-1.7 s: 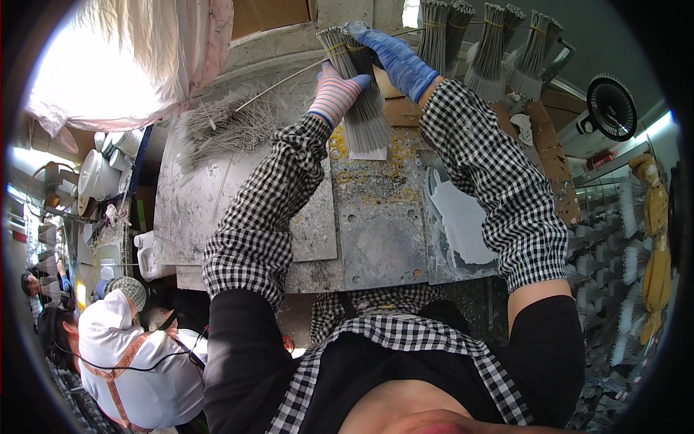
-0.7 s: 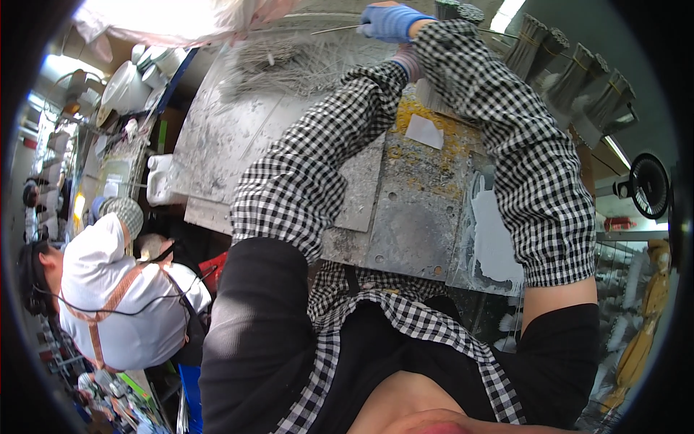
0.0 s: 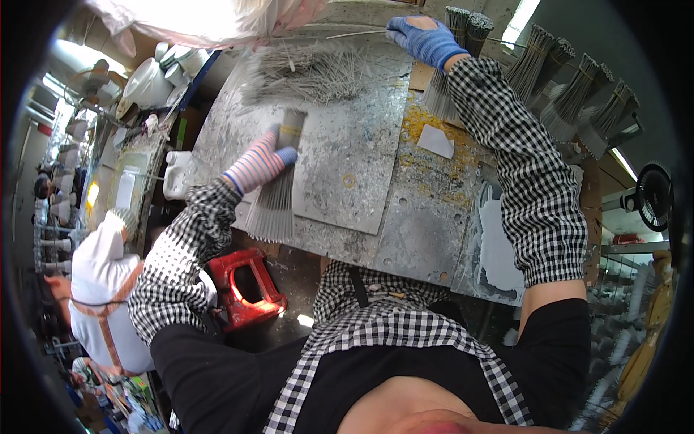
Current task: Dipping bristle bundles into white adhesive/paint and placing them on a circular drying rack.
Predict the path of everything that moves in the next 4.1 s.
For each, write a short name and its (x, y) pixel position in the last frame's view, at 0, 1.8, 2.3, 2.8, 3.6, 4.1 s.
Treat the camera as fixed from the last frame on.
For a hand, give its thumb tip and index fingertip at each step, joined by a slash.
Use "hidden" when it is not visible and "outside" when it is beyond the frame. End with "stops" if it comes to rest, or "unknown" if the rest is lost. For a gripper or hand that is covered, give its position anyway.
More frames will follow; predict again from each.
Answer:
banded gray bristle bundle: (278, 176) (344, 74) (335, 78) (342, 72) (365, 58) (338, 90)
metal rod with bristle bundles: (510, 42) (457, 67) (459, 62) (522, 73) (556, 87) (556, 97)
left hand: (293, 151)/(281, 126) (344, 80)/(330, 70) (319, 66)/(314, 61) (386, 76)/(402, 61) (371, 59)/(392, 66) (385, 54)/(380, 70)
right hand: (390, 33)/(392, 27) (465, 148)/(469, 137) (541, 273)/(550, 274) (562, 248)/(564, 244) (334, 98)/(369, 89) (394, 88)/(430, 60)

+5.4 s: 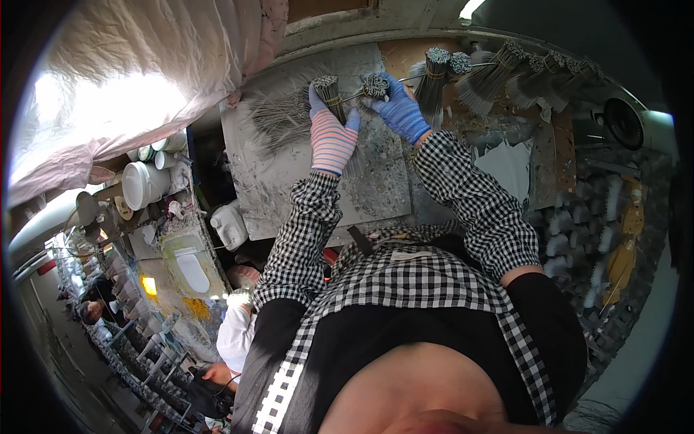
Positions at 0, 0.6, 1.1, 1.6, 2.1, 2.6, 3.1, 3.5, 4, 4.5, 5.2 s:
banded gray bristle bundle: (331, 100) (345, 104) (346, 92) (347, 89) (329, 84) (292, 69) (276, 85) (245, 114) (379, 70) (533, 119) (594, 246)
banded gray bristle bundle: (375, 89) (364, 96) (367, 96) (365, 91) (352, 88) (323, 72) (302, 86) (343, 87) (395, 93) (529, 136) (591, 259)
metal rod with bristle bundles: (477, 65) (467, 63) (472, 62) (462, 58) (441, 57) (460, 40) (436, 26) (431, 43) (513, 149) (557, 233) (585, 313)
left hand: (350, 108)/(310, 87) (361, 124)/(331, 91) (360, 111)/(359, 89) (358, 100)/(356, 79) (348, 95)/(336, 77) (298, 78)/(292, 59) (272, 92)/(266, 73) (245, 113)/(246, 93) (382, 60)/(386, 55) (525, 114)/(533, 121) (605, 240)/(607, 243)
right hand: (363, 101)/(368, 79) (368, 104)/(357, 72) (364, 104)/(355, 69) (452, 163)/(453, 140) (546, 91)/(546, 84) (556, 49)/(547, 43) (534, 31)/(523, 28) (528, 71)/(531, 61) (566, 215)/(566, 207) (557, 309)/(556, 304) (540, 395)/(542, 393)

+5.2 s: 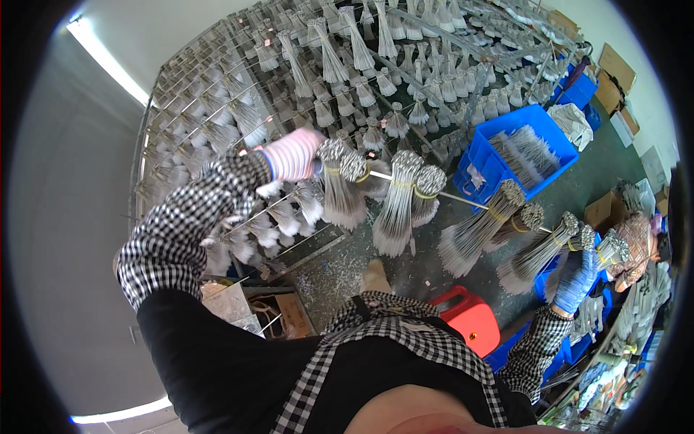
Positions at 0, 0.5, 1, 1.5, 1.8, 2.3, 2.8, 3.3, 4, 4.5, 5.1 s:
banded gray bristle bundle: (338, 182) (312, 106) (264, 123) (269, 136) (279, 138) (282, 119) (296, 82) hidden hidden hidden hidden
banded gray bristle bundle: (361, 176) (331, 102) (302, 122) (298, 131) (311, 132) (300, 118) (307, 75) hidden hidden hidden hidden
metal rod with bristle bundles: (461, 200) (406, 96) (389, 87) (374, 85) (378, 79) (371, 71) (362, 63) (362, 63) (362, 63) hidden hidden
bare thin metal rod: hidden hidden hidden hidden hidden hidden hidden hidden (292, 370) outside outside
red plastic stool: (467, 318) (467, 318) (467, 318) (467, 318) (467, 318) (467, 318) (467, 318) (467, 318) (467, 318) (460, 315) (455, 325)
left hand: (319, 165)/(323, 148) (294, 91)/(294, 83) (243, 119)/(243, 107) (238, 108)/(240, 110) (251, 137)/(245, 126) (266, 118)/(263, 114) (310, 119)/(309, 106) (221, 241)/(212, 260) (321, 373)/(311, 364) outside outside
right hand: (588, 244)/(585, 228) (552, 158)/(548, 147) (461, 79)/(457, 76) (434, 53)/(429, 52) (429, 48)/(424, 47) (432, 59)/(427, 56) (438, 59)/(436, 55) (377, 134)/(368, 135) (399, 198)/(393, 199) (450, 307)/(449, 302) (426, 334)/(424, 329)

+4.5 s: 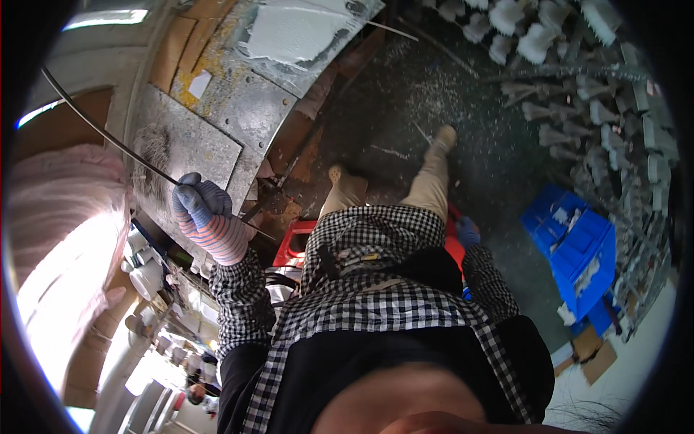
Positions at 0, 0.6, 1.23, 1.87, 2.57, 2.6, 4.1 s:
bare thin metal rod: (130, 154) (197, 151) hidden hidden (232, 235) (238, 220) (131, 165)
red plastic stool: (454, 239) (426, 230) hidden hidden (432, 229) (439, 235) hidden
left hand: (187, 190)/(199, 176) (236, 177)/(248, 189) (257, 253)/(267, 249) (292, 263)/(298, 258) (266, 219)/(273, 229) (269, 214)/(274, 225) (208, 170)/(221, 178)
right hand: (457, 221)/(460, 218) (405, 200)/(409, 196) (263, 138)/(262, 133) (293, 134)/(294, 131) (427, 236)/(429, 235) (430, 238)/(432, 237) (369, 114)/(372, 114)

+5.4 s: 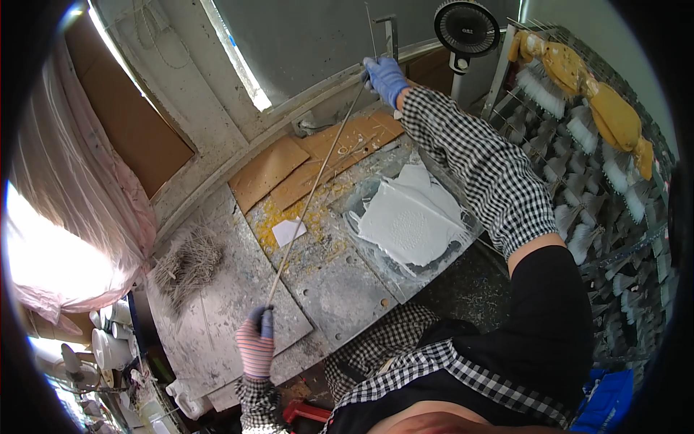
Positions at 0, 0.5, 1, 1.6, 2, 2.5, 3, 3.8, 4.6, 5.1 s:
bare thin metal rod: (320, 174) (292, 156) (249, 57) (238, 72) (238, 72) (238, 72) hidden hidden hidden hidden
bunch of loose gray bristles: (189, 266) (189, 266) (189, 266) (189, 266) (189, 266) (189, 266) (191, 261) (189, 265) (219, 321) (224, 289)
left hand: (269, 314)/(270, 310) (228, 286)/(227, 288) (135, 154)/(133, 149) (237, 298)/(221, 275) (164, 296)/(161, 293) (158, 266)/(155, 267) (169, 321)/(174, 316) (179, 274)/(164, 249) (227, 330)/(203, 305) (223, 299)/(213, 292)
right hand: (365, 58)/(362, 72) (358, 38)/(360, 54) (335, 17)/(326, 21) (247, 318)/(247, 312) (185, 275)/(188, 264) (192, 286)/(203, 294) (181, 288)/(182, 285) (203, 273)/(198, 254) (220, 265)/(205, 262) (188, 248)/(180, 255)

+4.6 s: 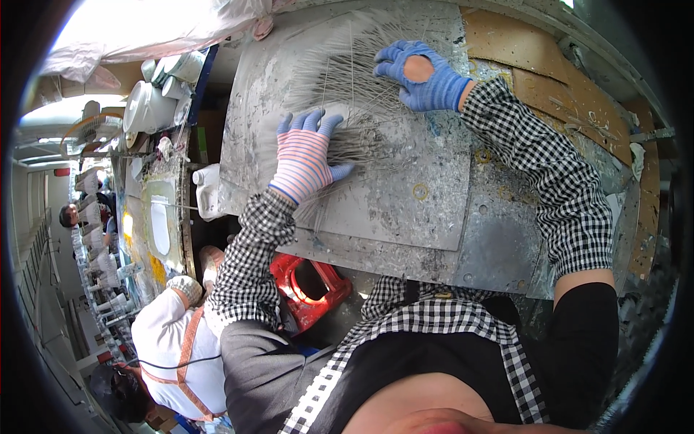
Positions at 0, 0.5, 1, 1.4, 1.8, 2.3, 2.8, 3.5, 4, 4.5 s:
bunch of loose gray bristles: (342, 146) (362, 109) (316, 149) (321, 138) (330, 107) (331, 122) (316, 178) (338, 203) (320, 206) (371, 340)
left hand: (344, 164)/(338, 116) (358, 120)/(348, 102) (339, 128)/(335, 125) (354, 131)/(348, 125) (360, 109)/(359, 106) (347, 133)/(341, 109) (338, 181)/(327, 150) (356, 188)/(350, 183) (338, 220)/(325, 211) (376, 334)/(351, 309)
right hand: (398, 86)/(380, 68) (348, 34)/(329, 35) outside (369, 102)/(365, 102) (370, 51)/(365, 47) (358, 81)/(354, 75) (346, 57)/(340, 47) (366, 61)/(363, 57) (426, 127)/(420, 117) (302, 337)/(294, 328)

